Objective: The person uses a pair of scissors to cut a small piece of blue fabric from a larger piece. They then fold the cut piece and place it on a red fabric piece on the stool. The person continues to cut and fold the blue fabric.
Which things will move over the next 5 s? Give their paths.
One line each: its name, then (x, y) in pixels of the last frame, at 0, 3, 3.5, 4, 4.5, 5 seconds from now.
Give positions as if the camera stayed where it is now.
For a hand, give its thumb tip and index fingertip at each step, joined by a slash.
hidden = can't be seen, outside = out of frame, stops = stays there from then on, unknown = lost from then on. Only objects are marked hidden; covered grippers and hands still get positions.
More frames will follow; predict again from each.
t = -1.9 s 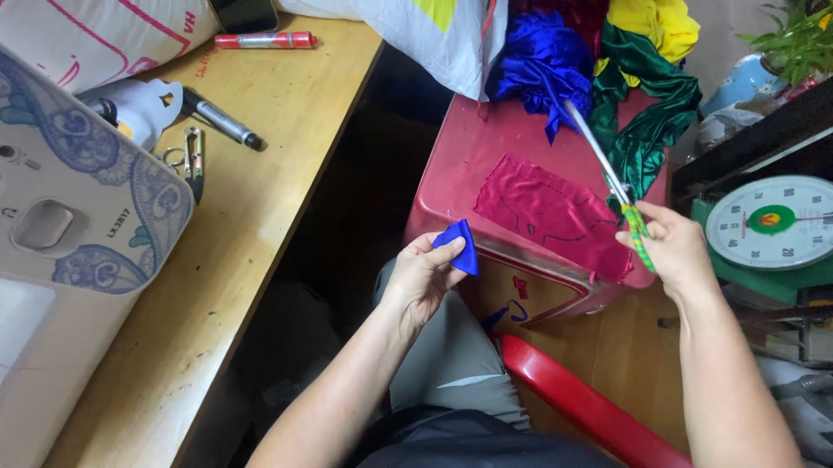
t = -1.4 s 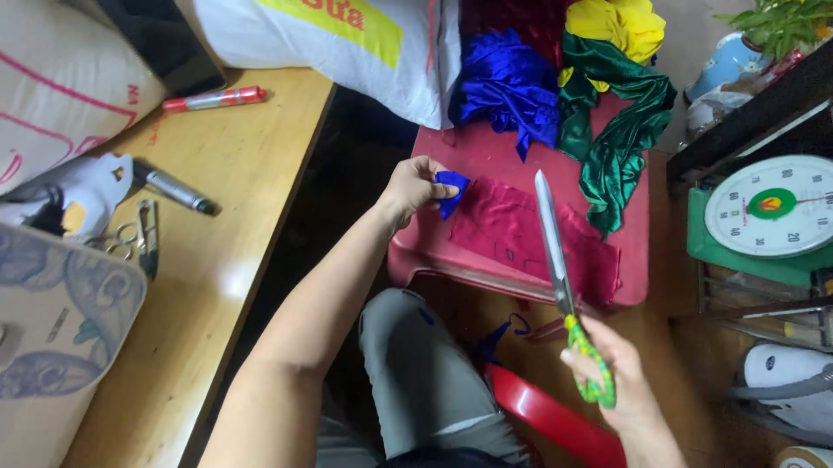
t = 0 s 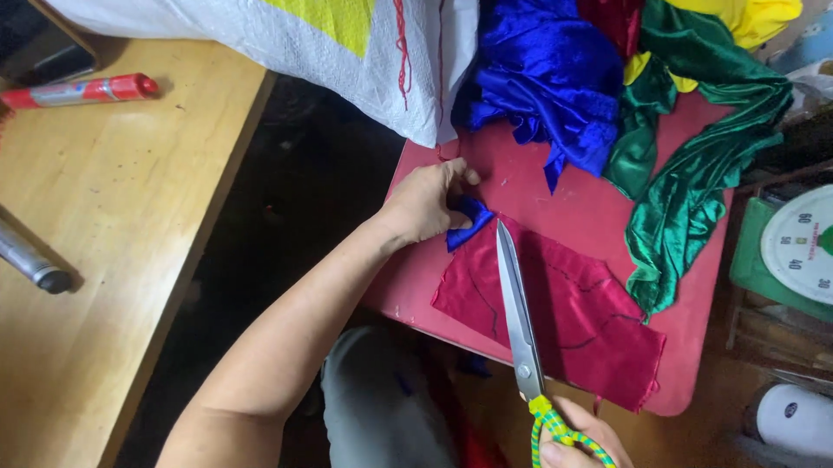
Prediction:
large scissors with green and yellow handles: (526, 367) hidden (489, 433) outside (475, 445) (546, 383)
small blue fabric piece: (469, 221) (323, 433) outside outside (389, 454) (436, 324)
left hand: (464, 228)/(475, 189) (286, 462)/(290, 376) outside/(264, 465) outside/(287, 433) outside/(344, 389) (426, 326)/(415, 287)

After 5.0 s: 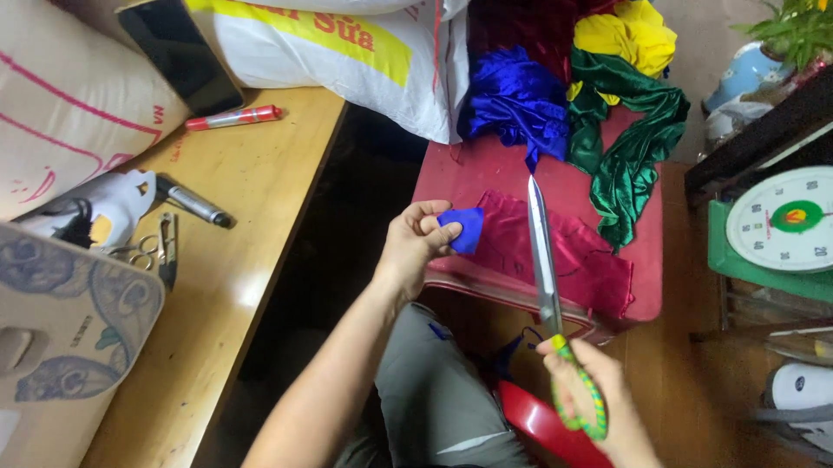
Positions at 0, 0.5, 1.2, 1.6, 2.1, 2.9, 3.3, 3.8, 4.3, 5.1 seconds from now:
large scissors with green and yellow handles: (551, 309) (612, 260) (622, 220) stops
small blue fabric piece: (463, 229) (475, 210) (490, 197) (476, 194) (471, 197) (475, 194) (475, 197) (475, 189) stops
left hand: (457, 227)/(447, 209) (466, 203)/(475, 198) (488, 195)/(497, 162) (471, 192)/(467, 165) (466, 190)/(460, 173) (467, 189)/(470, 183) (467, 191)/(464, 185) (470, 206)/(467, 201) (474, 212)/(473, 207) (472, 201)/(472, 207)
right hand: (554, 358)/(538, 358) (598, 289)/(629, 276) (535, 193)/(536, 163) (491, 191)/(486, 169) (489, 193)/(485, 176) (492, 186)/(485, 173) (490, 189)/(484, 174) (492, 184)/(487, 172) (488, 188)/(482, 181) (475, 184)/(467, 151)

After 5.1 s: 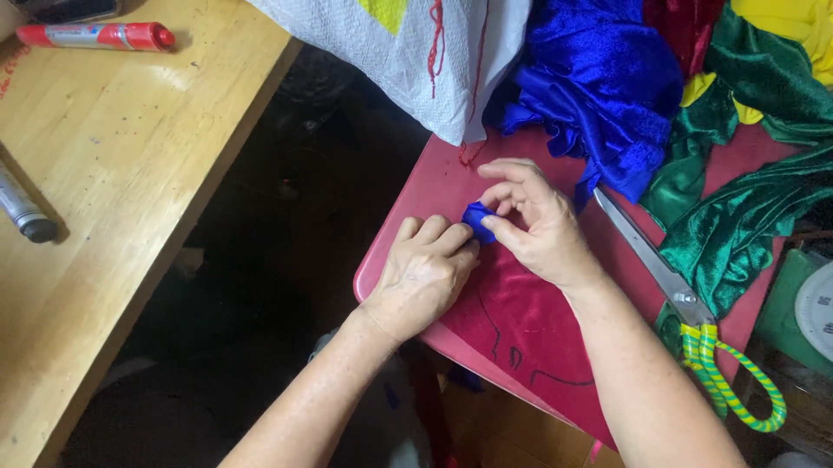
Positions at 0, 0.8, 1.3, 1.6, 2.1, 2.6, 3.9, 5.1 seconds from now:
small blue fabric piece: (479, 221) (480, 220) (482, 216) (483, 218) (483, 217) (484, 217) (485, 223) outside
left hand: (470, 252)/(468, 258) (460, 250)/(461, 246) (465, 235)/(459, 234) (465, 238)/(460, 237) (464, 231)/(461, 232) (463, 231)/(461, 232) (476, 219)/(466, 195) outside
right hand: (484, 218)/(483, 167) (507, 225)/(503, 217) (518, 226)/(506, 221) (520, 225)/(505, 221) (516, 204)/(506, 220) (517, 200)/(510, 218) (521, 218)/(518, 208) outside

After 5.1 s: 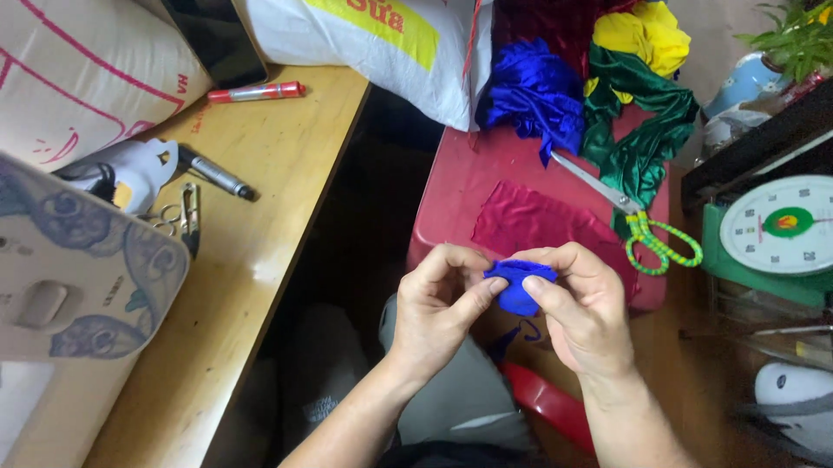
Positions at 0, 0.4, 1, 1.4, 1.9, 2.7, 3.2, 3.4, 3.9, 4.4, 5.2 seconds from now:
small blue fabric piece: (519, 283) (501, 339) (498, 350) (499, 351) (503, 355) (526, 370) (538, 375) (535, 374) (531, 375) (515, 367) (506, 362)
left hand: (508, 281)/(489, 273) (477, 322)/(468, 327) (477, 347)/(481, 360) (468, 334)/(476, 359) (481, 338)/(488, 325) (528, 403)/(512, 360) (512, 385)/(507, 347) (522, 393)/(509, 356) (519, 366)/(509, 363) (514, 365)/(506, 362) (498, 360)/(494, 361)
right hand: (523, 280)/(528, 272) (512, 333)/(518, 323) (536, 323)/(506, 311) (542, 323)/(506, 314) (505, 340)/(503, 326) (521, 361)/(523, 352) (536, 372)/(541, 362) (529, 377)/(546, 371) (546, 379)/(551, 352) (534, 353)/(527, 332) (518, 363)/(511, 313)

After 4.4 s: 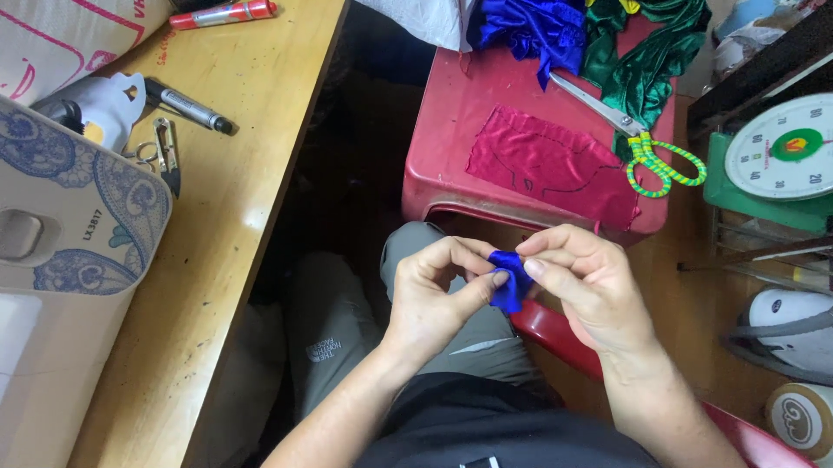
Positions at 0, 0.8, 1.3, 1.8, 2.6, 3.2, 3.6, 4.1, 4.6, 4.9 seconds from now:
small blue fabric piece: (509, 279) (500, 276) (492, 282) (491, 278) (507, 284) (509, 283) (504, 283) (506, 285) (502, 281) (499, 283)
left hand: (507, 275)/(499, 272) (491, 273)/(487, 273) (488, 276)/(475, 269) (493, 275)/(482, 266) (509, 312)/(492, 280) (484, 288)/(487, 268) (508, 305)/(501, 280) (506, 300)/(496, 279) (497, 286)/(486, 281) (493, 282)/(474, 283)
right hand: (528, 267)/(521, 247) (512, 278)/(505, 228) (513, 272)/(490, 223) (494, 285)/(498, 239) (516, 277)/(522, 268) (534, 274)/(538, 268) (527, 285)/(531, 277) (523, 286)/(529, 276) (516, 280)/(526, 271) (513, 277)/(528, 258)

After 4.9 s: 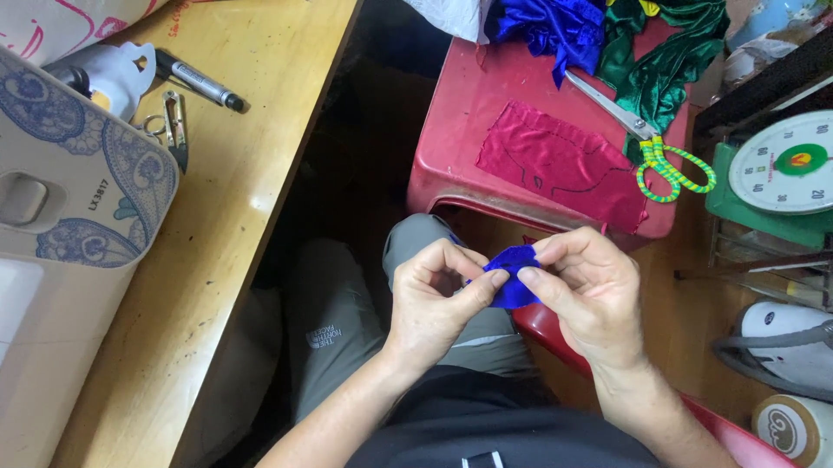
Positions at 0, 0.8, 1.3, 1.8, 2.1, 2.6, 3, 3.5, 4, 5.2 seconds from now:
small blue fabric piece: (513, 277) (512, 287) (507, 270) (502, 272) (505, 259) (512, 266) (506, 265) (505, 270) (512, 267) (512, 261)
left hand: (507, 276)/(487, 275) (522, 287)/(511, 252) (496, 264)/(489, 258) (512, 277)/(498, 227) (493, 260)/(485, 233) (496, 271)/(492, 252) (492, 264)/(491, 253) (498, 266)/(493, 257) (495, 267)/(479, 253) (486, 280)/(480, 214)
right hand: (526, 273)/(542, 254) (520, 269)/(527, 234) (542, 244)/(520, 222) (505, 282)/(509, 236) (507, 274)/(515, 236) (512, 282)/(514, 241) (514, 279)/(516, 261) (521, 277)/(531, 279) (522, 278)/(535, 240) (524, 259)/(544, 219)

